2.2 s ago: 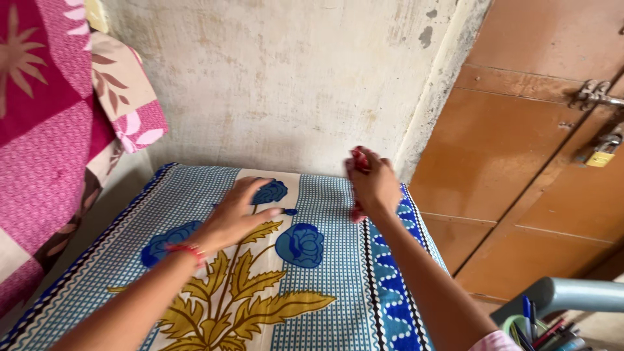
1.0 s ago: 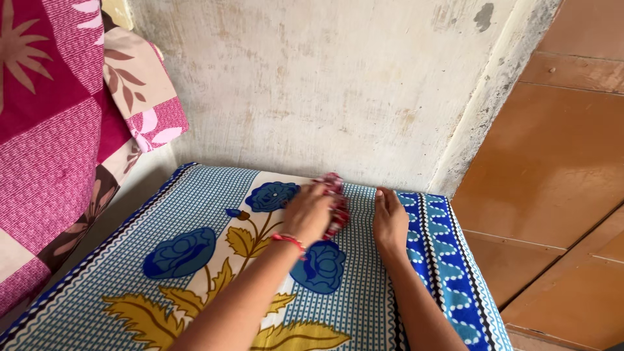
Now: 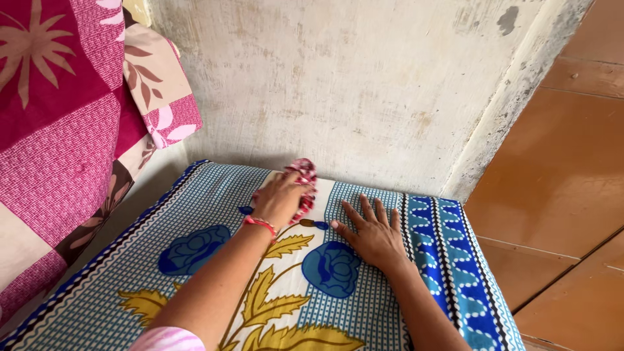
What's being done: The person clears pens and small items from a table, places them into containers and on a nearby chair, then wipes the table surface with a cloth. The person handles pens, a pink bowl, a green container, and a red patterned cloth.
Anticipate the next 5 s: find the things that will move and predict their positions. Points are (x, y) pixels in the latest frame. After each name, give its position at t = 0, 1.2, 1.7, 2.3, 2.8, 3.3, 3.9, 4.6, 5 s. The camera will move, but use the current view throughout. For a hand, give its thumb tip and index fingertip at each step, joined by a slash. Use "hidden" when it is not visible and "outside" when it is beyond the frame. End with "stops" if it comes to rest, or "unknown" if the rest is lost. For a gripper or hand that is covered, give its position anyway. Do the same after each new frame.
red and white patterned cloth: (299, 189) (224, 173) (227, 172) (196, 179) (305, 208) (234, 193) (301, 211) (206, 212) (204, 212)
left hand: (304, 193)/(309, 191) (232, 165)/(226, 162) (226, 168)/(242, 166) (199, 184)/(204, 179) (306, 209)/(319, 203) (227, 217)/(240, 198) (291, 207)/(312, 199) (198, 222)/(217, 212) (203, 213)/(218, 199)
right hand: (333, 226)/(345, 200) (333, 227)/(344, 202) (332, 226)/(344, 201) (332, 225)/(342, 199) (333, 224)/(343, 199) (335, 223)/(343, 200) (335, 224)/(344, 201) (333, 223)/(343, 201) (329, 213)/(336, 193)

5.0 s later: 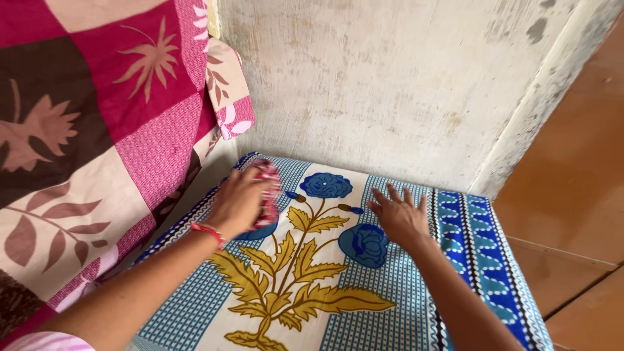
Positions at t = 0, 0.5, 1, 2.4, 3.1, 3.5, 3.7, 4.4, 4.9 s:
red and white patterned cloth: (264, 193) (323, 235) (225, 214) (295, 247) (259, 252) (183, 243) (201, 226) (221, 226) (158, 213)
left hand: (264, 194)/(275, 184) (312, 246)/(331, 242) (222, 220)/(234, 211) (306, 276)/(310, 245) (255, 276)/(259, 255) (184, 253)/(186, 247) (193, 234)/(195, 227) (226, 244)/(233, 220) (162, 223)/(163, 213)
right hand: (368, 202)/(373, 186) (345, 240)/(355, 221) (343, 239)/(354, 221) (331, 260)/(352, 240) (333, 268)/(349, 247) (333, 268)/(349, 245) (331, 268)/(349, 245) (280, 239)/(300, 214) (277, 246)/(299, 222)

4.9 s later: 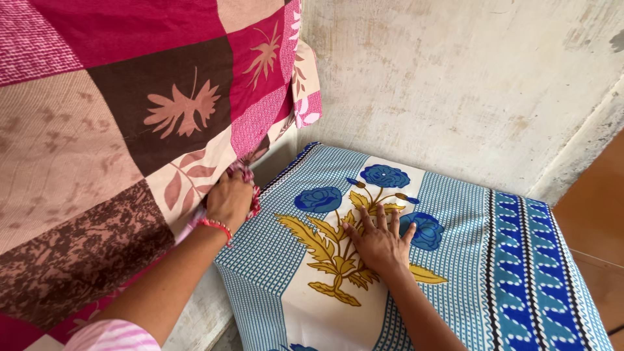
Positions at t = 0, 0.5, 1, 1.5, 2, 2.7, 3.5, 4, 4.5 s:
red and white patterned cloth: (244, 188) (314, 172) (267, 192) (345, 198) (269, 183) (283, 203) (328, 244) (244, 227) (285, 255)
left hand: (247, 197)/(247, 189) (320, 178)/(327, 175) (262, 183)/(262, 186) (352, 199)/(357, 192) (268, 189)/(265, 183) (282, 218)/(282, 213) (317, 254)/(336, 246) (234, 243)/(245, 237) (258, 254)/(293, 254)
right hand: (346, 225)/(364, 207) (347, 226)/(364, 207) (347, 227)/(362, 209) (349, 228)/(362, 206) (347, 226)/(362, 209) (348, 225)/(362, 207) (347, 246)/(356, 227) stops

